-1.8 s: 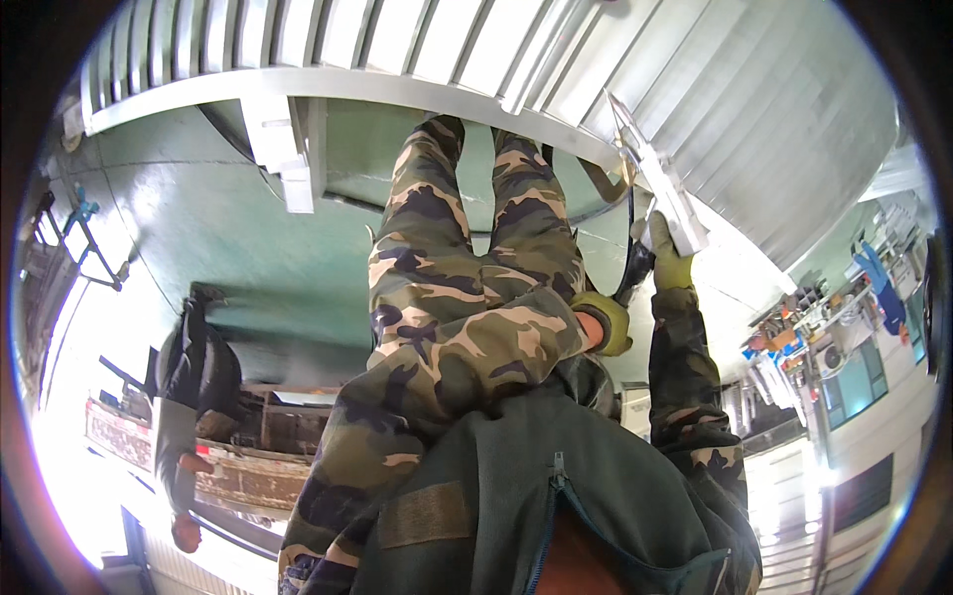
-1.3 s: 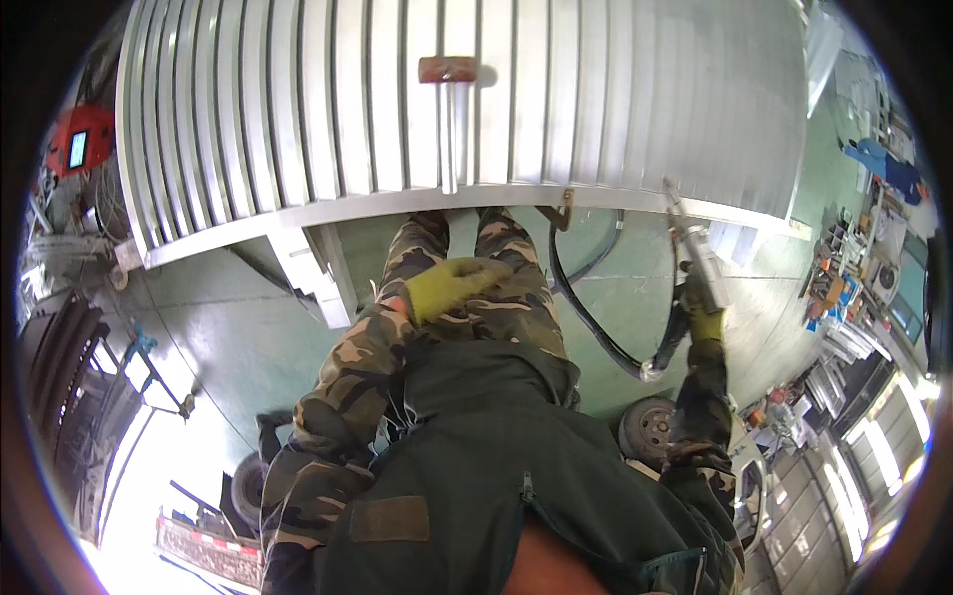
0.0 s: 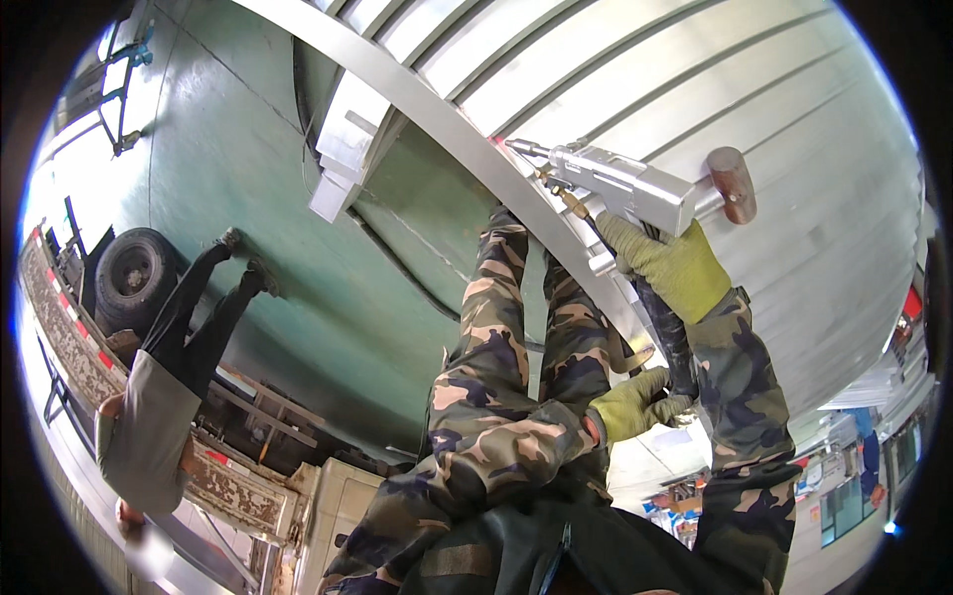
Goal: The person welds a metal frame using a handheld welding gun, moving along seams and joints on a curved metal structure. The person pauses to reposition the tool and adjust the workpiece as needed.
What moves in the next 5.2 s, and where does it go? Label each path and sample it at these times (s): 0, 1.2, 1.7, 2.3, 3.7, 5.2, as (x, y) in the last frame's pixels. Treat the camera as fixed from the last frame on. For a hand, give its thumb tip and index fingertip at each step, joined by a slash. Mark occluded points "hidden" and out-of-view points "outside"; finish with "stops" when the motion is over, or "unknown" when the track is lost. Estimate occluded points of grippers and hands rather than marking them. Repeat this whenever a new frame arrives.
silver handheld welding gun: (628, 186) (639, 229) (647, 233) (648, 232) (658, 253) (658, 245)
left hand: (676, 407)/(691, 372) (681, 407)/(694, 393) (682, 396)/(696, 388) (691, 406)/(701, 393) (691, 405)/(707, 397) (696, 418)/(706, 401)
right hand: (605, 220)/(612, 210) (602, 238)/(603, 223) (601, 234)/(608, 220) (602, 238)/(610, 224) (615, 262)/(622, 242) (615, 257)/(622, 249)

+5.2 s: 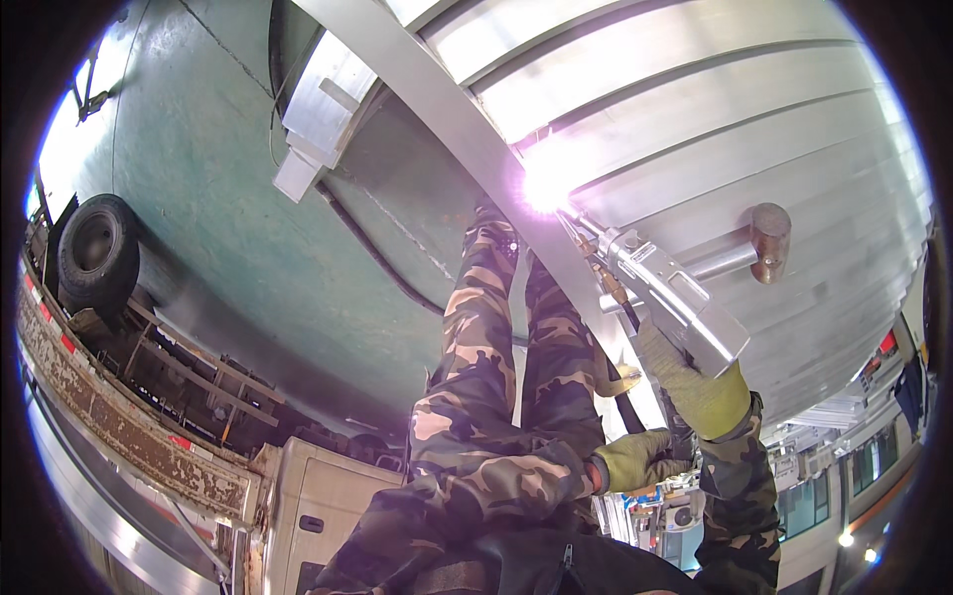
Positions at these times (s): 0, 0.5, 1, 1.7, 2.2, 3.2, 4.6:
silver handheld welding gun: (677, 302) (718, 337) (735, 355) (718, 366) (713, 354) (732, 354) (687, 338)
left hand: (677, 469)/(688, 451) (669, 475)/(682, 465) (561, 260)/(592, 225) (552, 209)/(592, 183) (565, 183)/(599, 167) (619, 196)/(610, 151) (615, 185)/(608, 151)
right hand: (644, 339)/(648, 320) (704, 378)/(697, 358) (714, 389)/(710, 367) (693, 395)/(694, 375) (691, 383)/(688, 364) (712, 377)/(700, 370) (679, 366)/(662, 347)

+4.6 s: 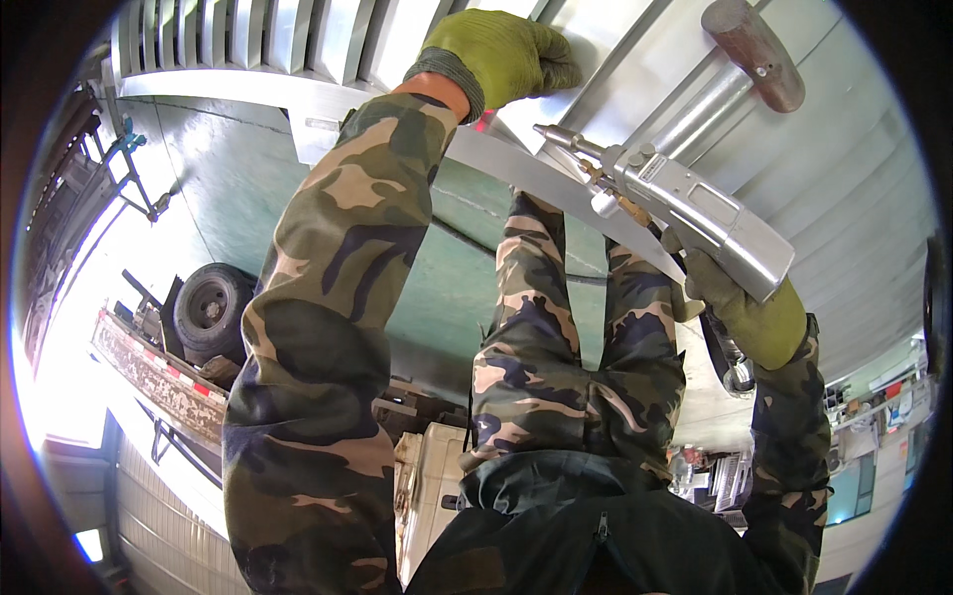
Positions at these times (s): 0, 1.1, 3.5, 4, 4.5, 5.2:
silver handheld welding gun: (704, 217) (698, 210) (661, 202) (674, 217) (689, 239) (858, 308)
right hand: (693, 257)/(684, 239) (684, 249)/(672, 229) (637, 244)/(646, 223) (648, 252)/(658, 234) (672, 274)/(672, 248) (838, 330)/(830, 282)

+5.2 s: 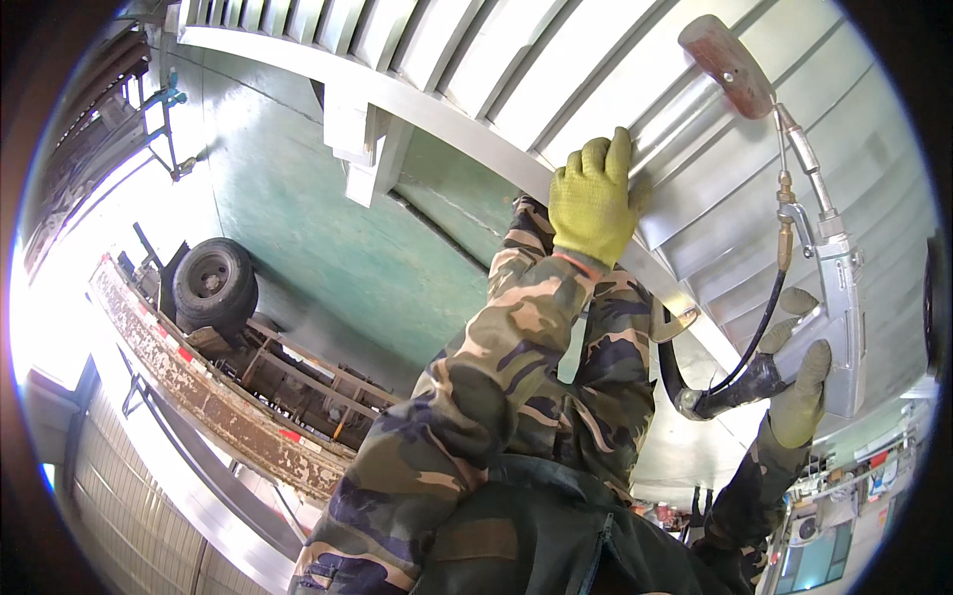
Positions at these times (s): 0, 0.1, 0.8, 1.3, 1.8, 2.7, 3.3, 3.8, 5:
silver handheld welding gun: (840, 320) (837, 324) (806, 289) (804, 324) (803, 339) (797, 314) (787, 309) (775, 303) (879, 310)
red-headed mallet with metal handle: (725, 68) (722, 65) outside (541, 12) stops
left hand: (648, 186)/(624, 138) (638, 175)/(618, 133) (453, 134)/(413, 114) (578, 137)/(618, 125) (600, 132)/(609, 136) (598, 134)/(609, 136) (622, 139)/(651, 136) (621, 111)/(676, 68) (637, 81)/(679, 67)
right hand: (818, 340)/(811, 298) (817, 342)/(813, 296) (775, 301)/(784, 271) (782, 345)/(781, 319) (778, 359)/(784, 322) (773, 329)/(777, 299) (764, 328)/(760, 307) (750, 327)/(754, 304) (749, 211)/(755, 194)

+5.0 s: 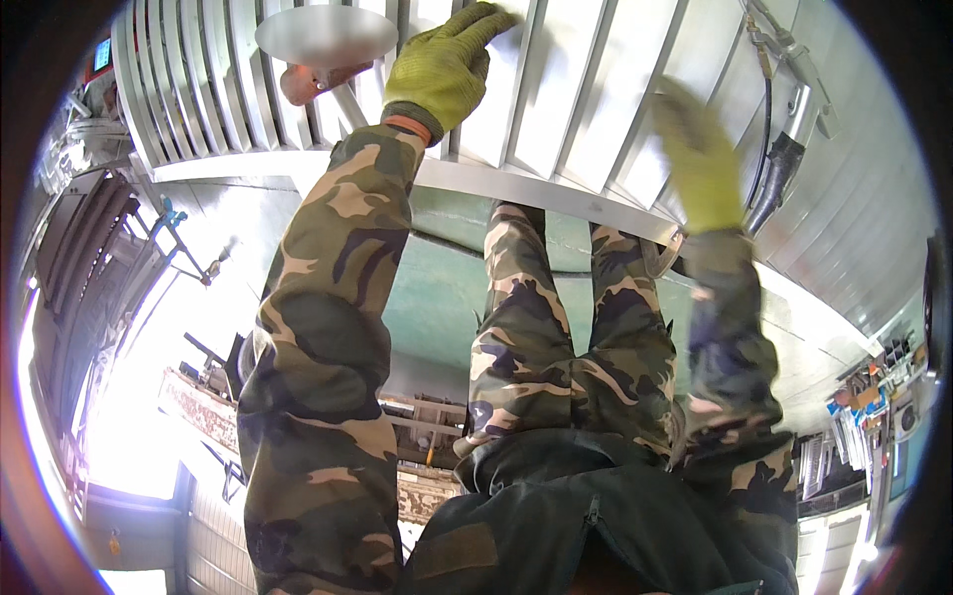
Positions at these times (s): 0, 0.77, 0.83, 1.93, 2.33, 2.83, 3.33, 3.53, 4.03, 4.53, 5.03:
left hand: (491, 49)/(522, 13) (575, 42)/(606, 12) (577, 43)/(610, 14) (593, 31)/(622, 10) (594, 30)/(623, 10) (596, 29)/(624, 11) (594, 24)/(621, 8) (572, 20)/(594, 5) (539, 18)/(559, 3) (538, 15)/(542, 0) (548, 12)/outside
right hand: (671, 107)/(680, 87) (596, 89)/(616, 76) (597, 89)/(617, 77) (604, 92)/(617, 79) (606, 92)/(616, 78) (609, 96)/(621, 78) (608, 108)/(622, 83) (749, 143)/(763, 119) (813, 147)/(825, 149) (719, 126)/(725, 106) (519, 101)/(565, 112)

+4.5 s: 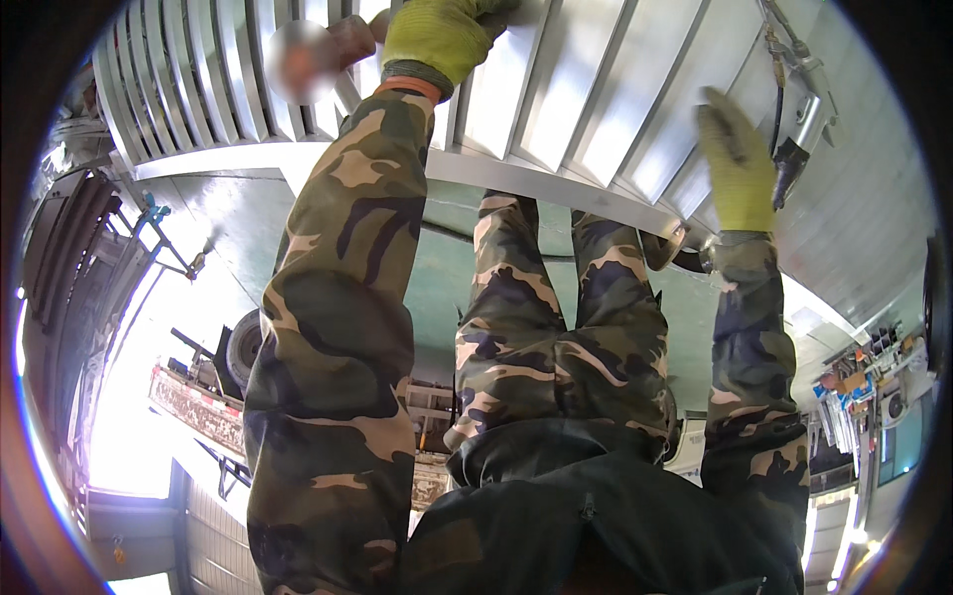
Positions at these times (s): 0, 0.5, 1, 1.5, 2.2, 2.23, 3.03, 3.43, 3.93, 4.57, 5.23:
silver handheld welding gun: (815, 97) (815, 97) (815, 97) (815, 97) (806, 90) (809, 92) (824, 115) (800, 91) (589, 139) (553, 150) (541, 160)
left hand: (510, 10)/outside (519, 7)/outside (526, 8)/outside (521, 12)/outside (513, 11)/outside (513, 11)/outside (497, 7)/outside (495, 4)/outside outside outside outside
right hand: (690, 114)/(696, 95) (491, 93)/(537, 102) (498, 92)/(535, 109) (499, 93)/(534, 111) (780, 121)/(808, 126) (776, 118)/(808, 126) (796, 130)/(786, 111) (799, 116)/(755, 95) (597, 183)/(602, 160) (557, 186)/(574, 167) (543, 196)/(563, 178)

